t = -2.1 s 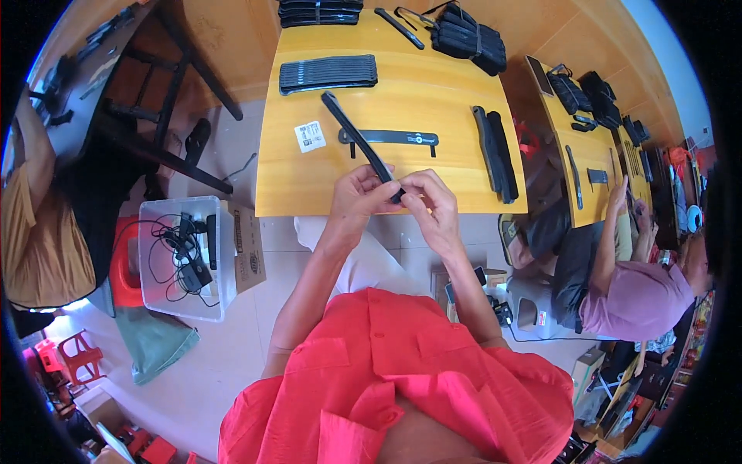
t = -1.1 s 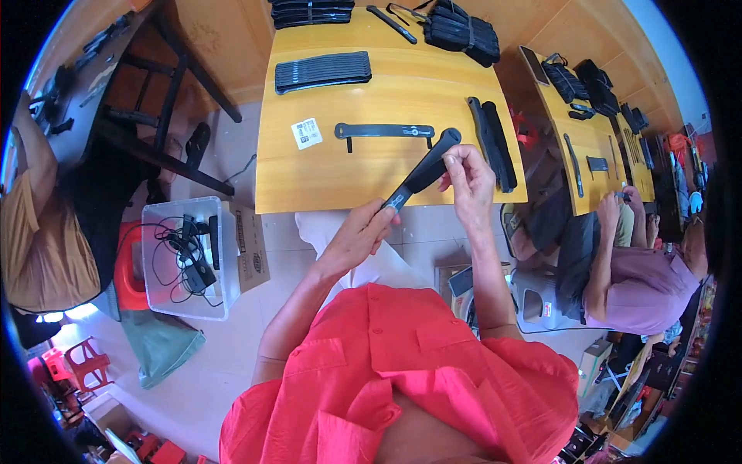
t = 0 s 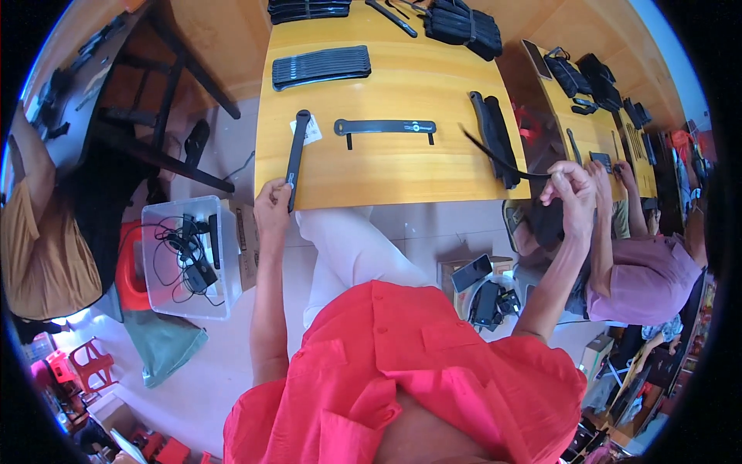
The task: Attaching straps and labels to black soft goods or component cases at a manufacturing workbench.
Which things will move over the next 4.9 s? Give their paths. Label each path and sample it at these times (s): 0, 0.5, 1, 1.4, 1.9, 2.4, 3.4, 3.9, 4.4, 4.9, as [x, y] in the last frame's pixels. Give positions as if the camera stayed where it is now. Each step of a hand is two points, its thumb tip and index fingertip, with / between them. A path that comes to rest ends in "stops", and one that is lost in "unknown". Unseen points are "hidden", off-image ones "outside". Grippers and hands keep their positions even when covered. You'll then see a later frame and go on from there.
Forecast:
black strap with white logo: [501, 162] [414, 224] [395, 186] [387, 153] [389, 135] stops
left hand: [289, 185]/[291, 184] [379, 197]/[373, 162] [346, 195]/[349, 198] [335, 152]/[335, 150] [337, 136]/[335, 132] stops
right hand: [556, 171]/[552, 169] [427, 226]/[419, 220] [443, 178]/[441, 172] [440, 151]/[441, 152] [439, 133]/[440, 132] stops

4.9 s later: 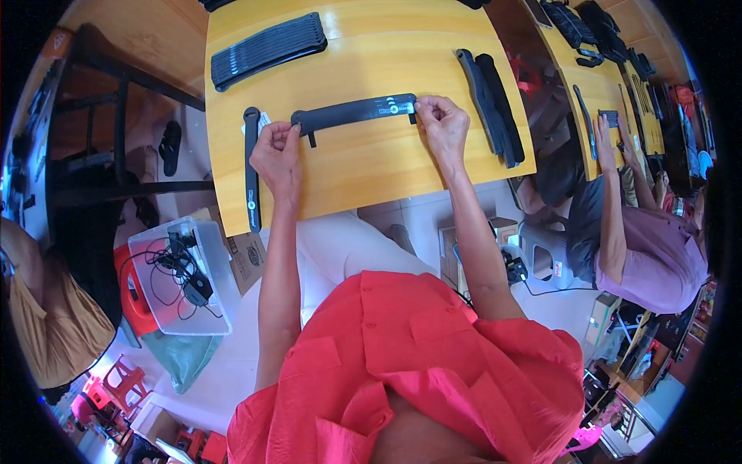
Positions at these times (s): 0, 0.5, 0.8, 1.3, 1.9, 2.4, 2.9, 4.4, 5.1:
bundle of black straps: [250, 168] [250, 168] [250, 168] [250, 168] [250, 168] [250, 168] [250, 168] [250, 168] [227, 174]
black strap with white logo: [355, 114] [353, 114] [353, 114] [352, 114] [354, 115] [357, 114] [352, 122] [338, 132] [338, 132]
right hand: [417, 106]/[420, 102] [418, 105]/[419, 102] [418, 102]/[420, 100] [418, 104]/[420, 102] [418, 105]/[420, 102] [425, 100]/[424, 99] [412, 110]/[414, 94] [421, 119]/[430, 95] [447, 117]/[443, 110]

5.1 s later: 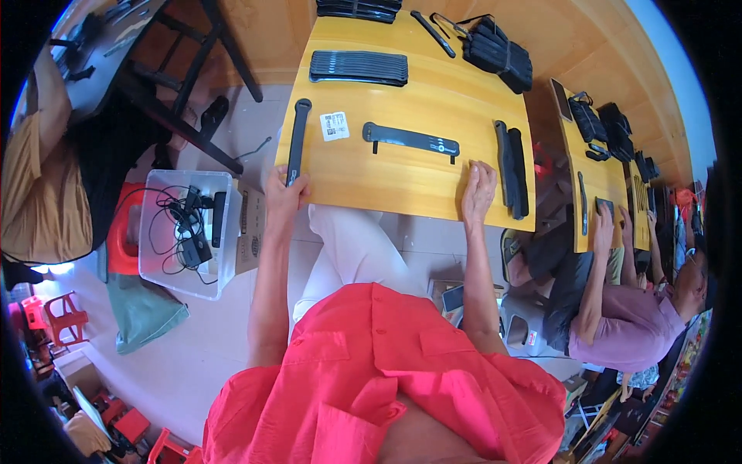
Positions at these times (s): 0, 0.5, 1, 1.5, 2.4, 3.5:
bundle of black straps: [297, 144] [337, 150] [358, 145] stops
left hand: [306, 175]/[299, 174] [340, 172]/[363, 165] [388, 185]/[385, 162] [397, 188]/[388, 162] [395, 192]/[392, 167] [391, 191]/[387, 169]
right hand: [476, 168]/[473, 163] [399, 200]/[398, 182] [405, 206]/[402, 194] [413, 207]/[412, 197] [414, 202]/[412, 193] [403, 207]/[401, 199]

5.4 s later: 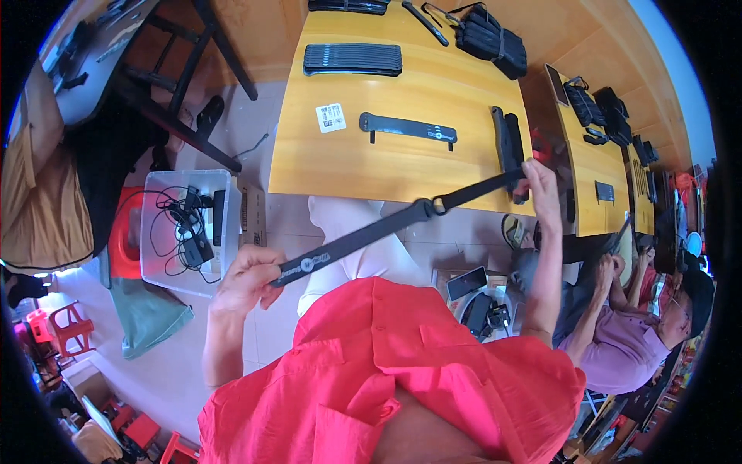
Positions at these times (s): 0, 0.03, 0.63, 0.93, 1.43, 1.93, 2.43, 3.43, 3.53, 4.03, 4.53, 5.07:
bundle of black straps: [354, 241] [356, 244] [295, 165] [307, 147] stops
black strap with white logo: [478, 189] [479, 193] [480, 231] [478, 224] [433, 214] [414, 165] [406, 137] stops
left hand: [287, 269]/[275, 289] [283, 273]/[271, 292] [275, 199]/[281, 219] [304, 189]/[314, 203] [437, 226]/[437, 203] [365, 164]/[366, 164] [355, 133]/[354, 130] stops
right hand: [520, 163]/[518, 180] [525, 164]/[523, 181] [531, 198]/[531, 210] [520, 208]/[517, 209] [459, 213]/[450, 201] [464, 171]/[464, 164] [453, 143]/[452, 141] stops

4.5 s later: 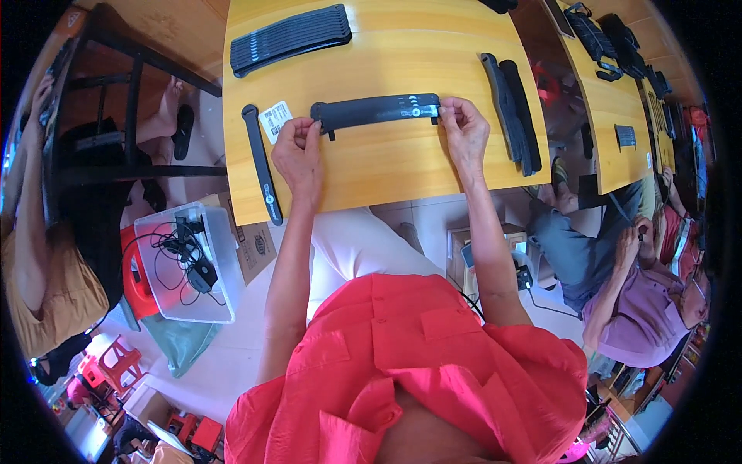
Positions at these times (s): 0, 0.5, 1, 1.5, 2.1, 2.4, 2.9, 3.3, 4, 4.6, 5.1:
right hand: [443, 108]/[444, 103] [441, 109]/[443, 103] [441, 109]/[444, 103] [441, 109]/[445, 105] [442, 109]/[444, 104] [442, 109]/[444, 105] [442, 109]/[445, 104] [442, 109]/[445, 104] [442, 108]/[444, 104] [445, 105]/[443, 101] [399, 125]/[409, 97]

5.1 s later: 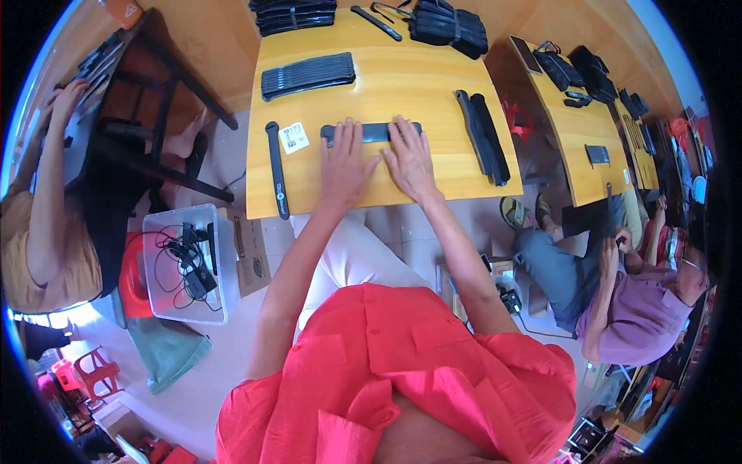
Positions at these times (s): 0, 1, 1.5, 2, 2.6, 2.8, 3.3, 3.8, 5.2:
bundle of black straps: [277, 169] [277, 169] [280, 178] [264, 202] [276, 204] [275, 207] [284, 172] [289, 164] [319, 165]
left hand: [371, 153]/[353, 127] [278, 217]/[273, 206] [278, 235]/[290, 229] [292, 235]/[303, 225] [304, 240]/[313, 230] [303, 240]/[312, 232] [326, 197]/[334, 200] [334, 191]/[341, 192] [328, 209]/[331, 217]
right hand: [392, 148]/[400, 125] [319, 217]/[315, 183] [295, 229]/[280, 204] [308, 254]/[299, 227] [324, 250]/[314, 237] [325, 250]/[314, 240] [346, 211]/[338, 203] [351, 197]/[347, 192] [346, 209]/[346, 207]

